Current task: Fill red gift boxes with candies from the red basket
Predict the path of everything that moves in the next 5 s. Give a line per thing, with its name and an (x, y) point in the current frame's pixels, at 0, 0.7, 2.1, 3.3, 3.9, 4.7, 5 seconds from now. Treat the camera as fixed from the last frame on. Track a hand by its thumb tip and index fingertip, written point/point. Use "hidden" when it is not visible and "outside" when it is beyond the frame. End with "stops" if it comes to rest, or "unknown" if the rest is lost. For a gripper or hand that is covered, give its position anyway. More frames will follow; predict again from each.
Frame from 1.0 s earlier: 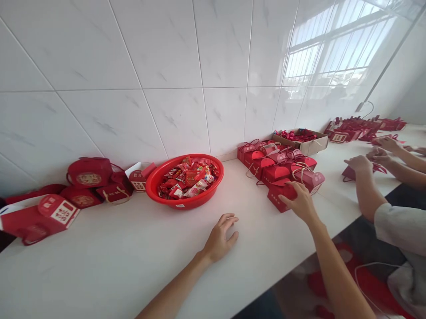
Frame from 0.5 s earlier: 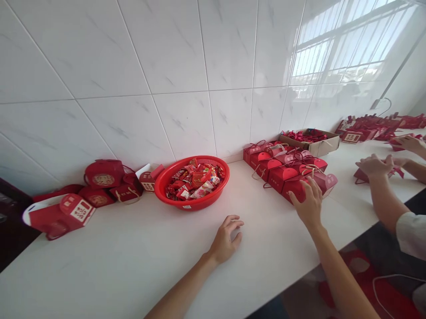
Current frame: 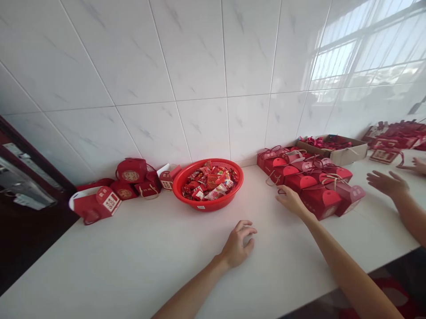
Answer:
red gift box with white label and cord handles: (95, 203) (95, 203) (122, 204) (214, 229) stops
left hand: (250, 240)/(258, 234) (248, 240)/(255, 235) (108, 184)/(109, 192) (213, 227)/(216, 227) (204, 189)/(209, 188) (208, 169)/(209, 167) (203, 169)/(206, 167)
right hand: (279, 198)/(277, 192) (265, 189)/(264, 184) (217, 263)/(213, 262) (221, 216)/(219, 203) (228, 196)/(226, 194) (214, 172)/(217, 170) (218, 167)/(219, 171)

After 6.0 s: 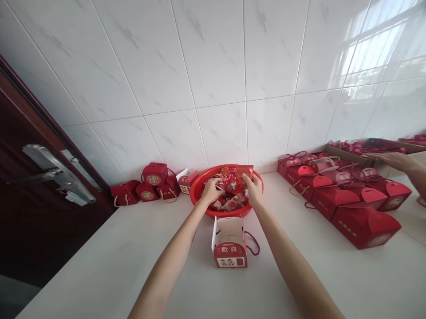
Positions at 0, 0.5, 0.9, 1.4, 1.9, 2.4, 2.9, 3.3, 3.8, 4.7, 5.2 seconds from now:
left hand: (225, 191)/(224, 182) (217, 175)/(217, 183) (213, 182)/(215, 178) (229, 200)/(233, 197) (226, 191)/(223, 193) (216, 194)/(220, 189) (221, 192)/(220, 186) (215, 193)/(214, 191) (220, 212)/(226, 208) (223, 191)/(220, 183) (210, 186)/(211, 185)

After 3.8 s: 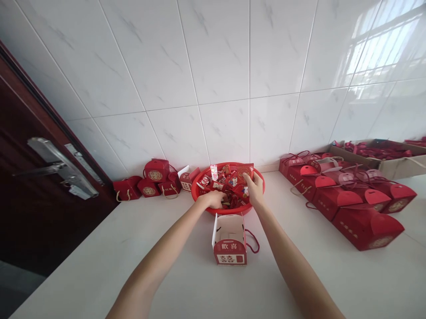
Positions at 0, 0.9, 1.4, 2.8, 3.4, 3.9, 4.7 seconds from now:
left hand: (221, 210)/(227, 205) (223, 189)/(221, 181) (211, 183)/(212, 183) (238, 209)/(235, 211) (232, 209)/(238, 209) (237, 211)/(241, 212) (238, 188)/(235, 199)

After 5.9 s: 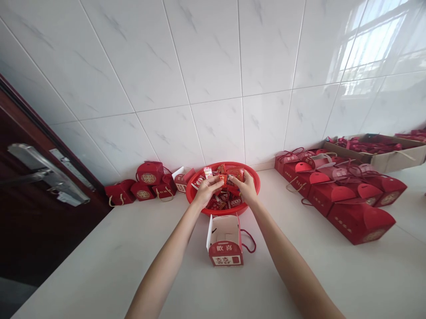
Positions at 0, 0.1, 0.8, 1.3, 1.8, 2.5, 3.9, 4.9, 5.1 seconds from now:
bunch of red candy packets: (234, 175) (233, 176) (220, 191) (216, 212) (220, 229) (222, 237) hidden hidden hidden
left hand: (225, 182)/(224, 178) (228, 185)/(225, 178) (214, 217)/(216, 218) (215, 231)/(215, 230) (206, 229)/(215, 215) (210, 228)/(218, 218) (219, 243)/(210, 237) (223, 248)/(211, 239) (221, 249)/(210, 241)
right hand: (230, 175)/(234, 175) (230, 175)/(235, 177) (217, 204)/(215, 196) (215, 234)/(222, 214) (222, 227)/(220, 226) (231, 229)/(221, 223) (231, 234)/(233, 231) (235, 236)/(232, 225) (233, 240)/(229, 225)

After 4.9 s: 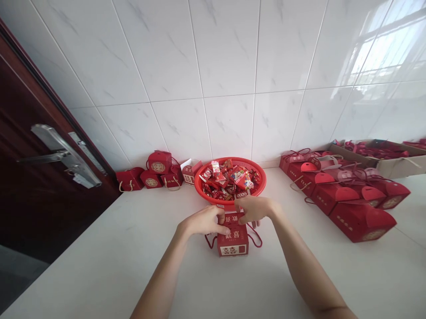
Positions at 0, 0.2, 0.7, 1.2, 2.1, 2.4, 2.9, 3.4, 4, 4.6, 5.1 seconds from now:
red gift box with white label and cord handles: (232, 236) (231, 237) (229, 238) (229, 239) (228, 238) (229, 238) (229, 238) (230, 226) (236, 236) (239, 239) (237, 239)
left hand: (230, 234)/(219, 226) (228, 236)/(217, 227) (226, 236)/(213, 228) (226, 237)/(214, 228) (226, 237)/(214, 229) (225, 238)/(215, 229) (225, 220)/(222, 211) (226, 200)/(224, 196) (235, 206)/(235, 204) (236, 233)/(231, 238) (231, 222)/(236, 221)
right hand: (241, 225)/(238, 216) (240, 228)/(235, 216) (237, 240)/(245, 226) (238, 238)/(243, 228) (244, 239)/(245, 227) (242, 225)/(236, 216) (235, 219)/(229, 211) (231, 213)/(229, 209) (228, 219)/(230, 213) (235, 218)/(242, 212) (237, 231)/(236, 226)

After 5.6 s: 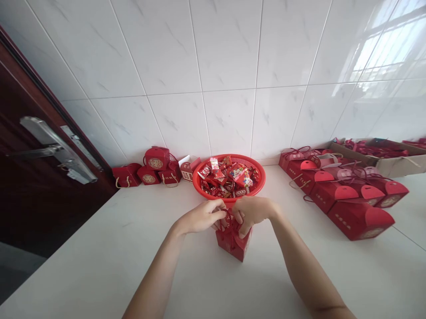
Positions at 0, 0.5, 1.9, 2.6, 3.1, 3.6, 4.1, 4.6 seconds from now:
red gift box with white label and cord handles: (234, 237) (234, 239) (245, 223) (256, 223) (358, 187) outside (398, 217) (396, 216)
left hand: (230, 214)/(228, 216) (229, 214)/(228, 216) (243, 214)/(238, 204) (252, 216)/(248, 197) (295, 308)/(302, 312) stops
right hand: (240, 242)/(242, 226) (242, 238)/(240, 230) (235, 200)/(238, 195) (253, 197)/(252, 195) (410, 156)/(418, 153) outside (402, 189)/(404, 186) (399, 187)/(400, 186)

